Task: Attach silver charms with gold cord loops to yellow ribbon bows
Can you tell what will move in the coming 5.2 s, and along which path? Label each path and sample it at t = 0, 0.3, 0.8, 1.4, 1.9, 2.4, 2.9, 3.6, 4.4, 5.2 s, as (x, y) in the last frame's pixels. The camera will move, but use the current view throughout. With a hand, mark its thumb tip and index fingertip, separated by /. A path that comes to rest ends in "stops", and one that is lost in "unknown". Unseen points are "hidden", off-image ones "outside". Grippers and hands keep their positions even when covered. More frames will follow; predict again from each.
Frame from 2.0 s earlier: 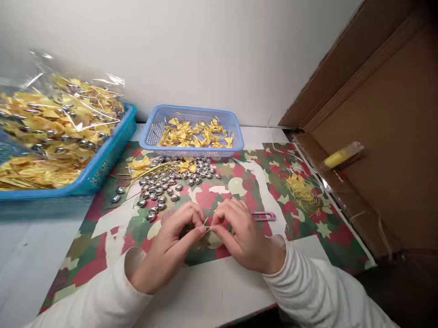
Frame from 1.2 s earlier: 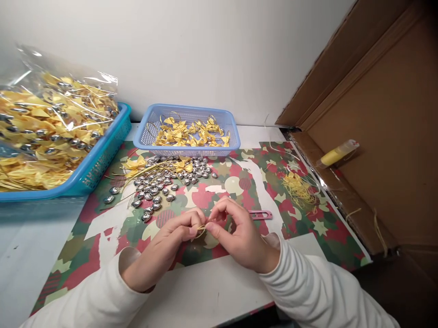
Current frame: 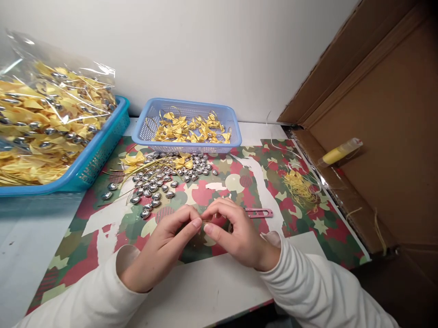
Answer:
thin gold cord: (203, 224) (204, 224) (201, 223) (197, 225) (194, 224) (194, 222) (195, 219) (195, 217) (195, 210) (194, 197)
left hand: (204, 216)/(195, 239) (203, 216)/(195, 237) (193, 208)/(187, 228) (186, 207)/(178, 229) (181, 206)/(176, 226) (189, 211)/(179, 234) (185, 203)/(178, 220) (186, 198)/(175, 215) (177, 198)/(160, 217) (166, 193)/(154, 211)
right hand: (205, 227)/(204, 229) (203, 224)/(207, 235) (206, 230)/(211, 242) (195, 249)/(203, 245) (195, 252)/(198, 245) (191, 247)/(190, 225) (200, 233)/(197, 242) (202, 235)/(200, 242) (218, 215)/(220, 230) (222, 196)/(219, 205)

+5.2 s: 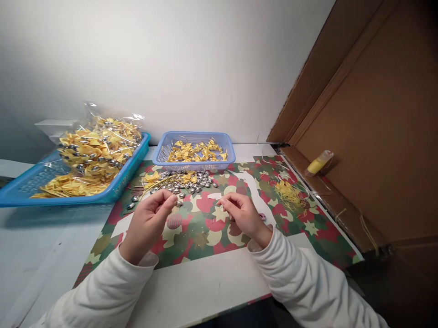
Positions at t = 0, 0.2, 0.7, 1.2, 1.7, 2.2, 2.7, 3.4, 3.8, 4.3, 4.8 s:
thin gold cord: (198, 200) (188, 210) (183, 212) (180, 206) (221, 258) (219, 225) (220, 195) (209, 198) (213, 206) (211, 213) (210, 212)
yellow ribbon bow: (191, 179) (191, 179) (191, 179) (191, 179) (191, 179) (191, 179) (190, 179) (196, 178) (211, 201) (207, 203) (207, 205)
left hand: (179, 196)/(170, 211) (186, 198)/(173, 215) (181, 201)/(170, 216) (179, 197)/(170, 214) (216, 275)/(212, 287) (220, 275)/(216, 282) (187, 185)/(189, 180) (193, 177)/(189, 187) (208, 204)/(205, 200) (208, 205)/(200, 206) (204, 207)/(203, 198)
right hand: (220, 200)/(219, 208) (201, 227)/(198, 215) (211, 220)/(200, 214) (209, 223)/(197, 230) (201, 235)/(200, 242) (231, 190)/(229, 193) (228, 196)/(225, 196) (218, 202)/(213, 204) (216, 204)/(211, 206) (210, 212)/(209, 215) (214, 215)/(212, 218)

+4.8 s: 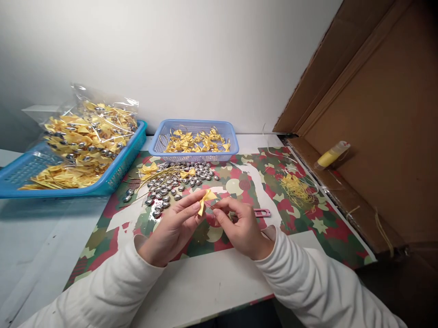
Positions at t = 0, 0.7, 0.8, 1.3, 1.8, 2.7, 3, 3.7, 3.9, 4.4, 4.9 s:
thin gold cord: (209, 208) (209, 208) (209, 208) (209, 209) (210, 211) hidden hidden hidden hidden hidden (232, 201)
yellow ribbon bow: (206, 200) (207, 203) (207, 203) (207, 204) (207, 206) (210, 205) (214, 206) (213, 207) (215, 208) (210, 212) (215, 212)
left hand: (202, 203)/(203, 192) (202, 205)/(205, 194) (203, 205)/(205, 193) (205, 207)/(207, 194) (209, 210)/(213, 198) (213, 210)/(213, 197) (216, 211)/(216, 198) (216, 212)/(217, 202) (214, 213)/(218, 203) (213, 213)/(220, 204) (211, 216)/(220, 204)
right hand: (215, 211)/(211, 214) (216, 212)/(211, 215) (217, 212)/(211, 215) (217, 213)/(210, 215) (216, 213)/(210, 216) (212, 208)/(207, 214) (216, 208)/(213, 221) (216, 209)/(212, 215) (224, 202)/(217, 202) (214, 201)/(210, 207) (251, 190)/(249, 196)

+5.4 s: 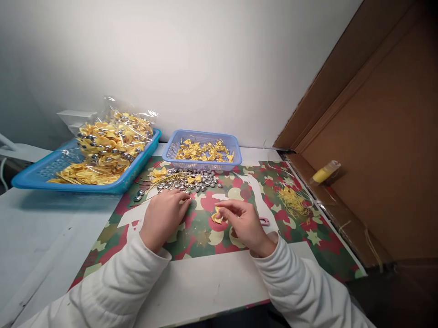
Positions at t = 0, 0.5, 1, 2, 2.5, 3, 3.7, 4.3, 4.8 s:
thin gold cord: (218, 209) (214, 214) (219, 213) (229, 211) hidden hidden hidden hidden hidden
silver charm: hidden (211, 207) (215, 210) (216, 217) (218, 221) (222, 225) (222, 227) (221, 228) (219, 229)
left hand: (193, 200)/(192, 204) (215, 207)/(213, 211) (215, 210)/(214, 215) (214, 209)/(211, 216) (219, 213)/(217, 218) (217, 214)/(211, 218) (219, 213)/(211, 217) (216, 215)/(210, 219) (213, 217)/(208, 224)
right hand: (218, 207)/(214, 207) (215, 215)/(212, 224) (213, 216)/(211, 221) (244, 204)/(241, 217) (223, 213)/(231, 227) (221, 208)/(224, 221) (222, 213)/(228, 226) (223, 216)/(231, 228) (220, 216)/(226, 230)

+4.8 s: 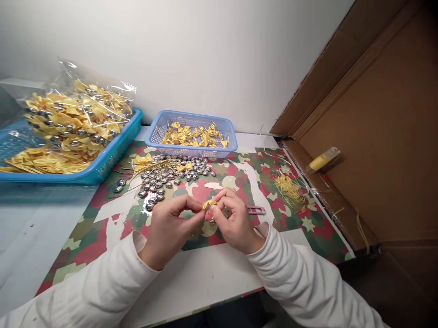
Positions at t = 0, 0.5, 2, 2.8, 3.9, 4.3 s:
thin gold cord: hidden hidden hidden (210, 213) (211, 210) (212, 203)
left hand: (205, 209)/(200, 216) (207, 213)/(203, 220) (207, 212)/(204, 223) (206, 205)/(201, 207) (208, 212)/(207, 218) (206, 210)/(204, 220)
right hand: (213, 207)/(220, 222) (214, 208)/(218, 224) (208, 207)/(206, 217) (212, 202)/(210, 192) (207, 203)/(210, 207) (211, 195)/(211, 202)

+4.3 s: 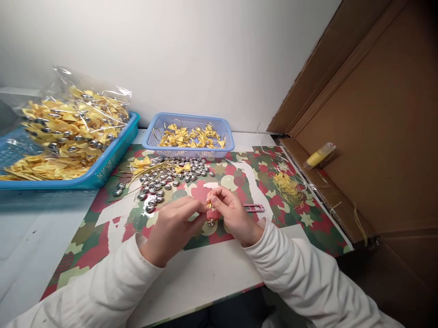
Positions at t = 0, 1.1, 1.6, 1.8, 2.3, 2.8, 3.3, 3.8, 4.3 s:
thin gold cord: (211, 202) hidden hidden hidden (227, 202) (225, 202) (223, 210) stops
yellow ribbon bow: (209, 207) (205, 208) (201, 206) (201, 206) (214, 223) (219, 226) stops
silver charm: (211, 223) (207, 209) (207, 212) (208, 212) (211, 219) (213, 226) (216, 233) stops
left hand: (205, 210)/(203, 219) (206, 210)/(204, 214) (207, 208)/(206, 213) (212, 213)/(208, 216) (211, 225)/(207, 237) (216, 228)/(211, 238) (183, 190)/(187, 184) (162, 178)/(170, 180) (167, 179)/(174, 175)
right hand: (210, 195)/(210, 202) (210, 210)/(213, 194) (205, 213)/(205, 215) (205, 214)/(205, 210) (240, 168)/(243, 172) (225, 170)/(229, 177) (229, 176)/(229, 168) (228, 179)/(226, 171) (226, 181)/(224, 174)

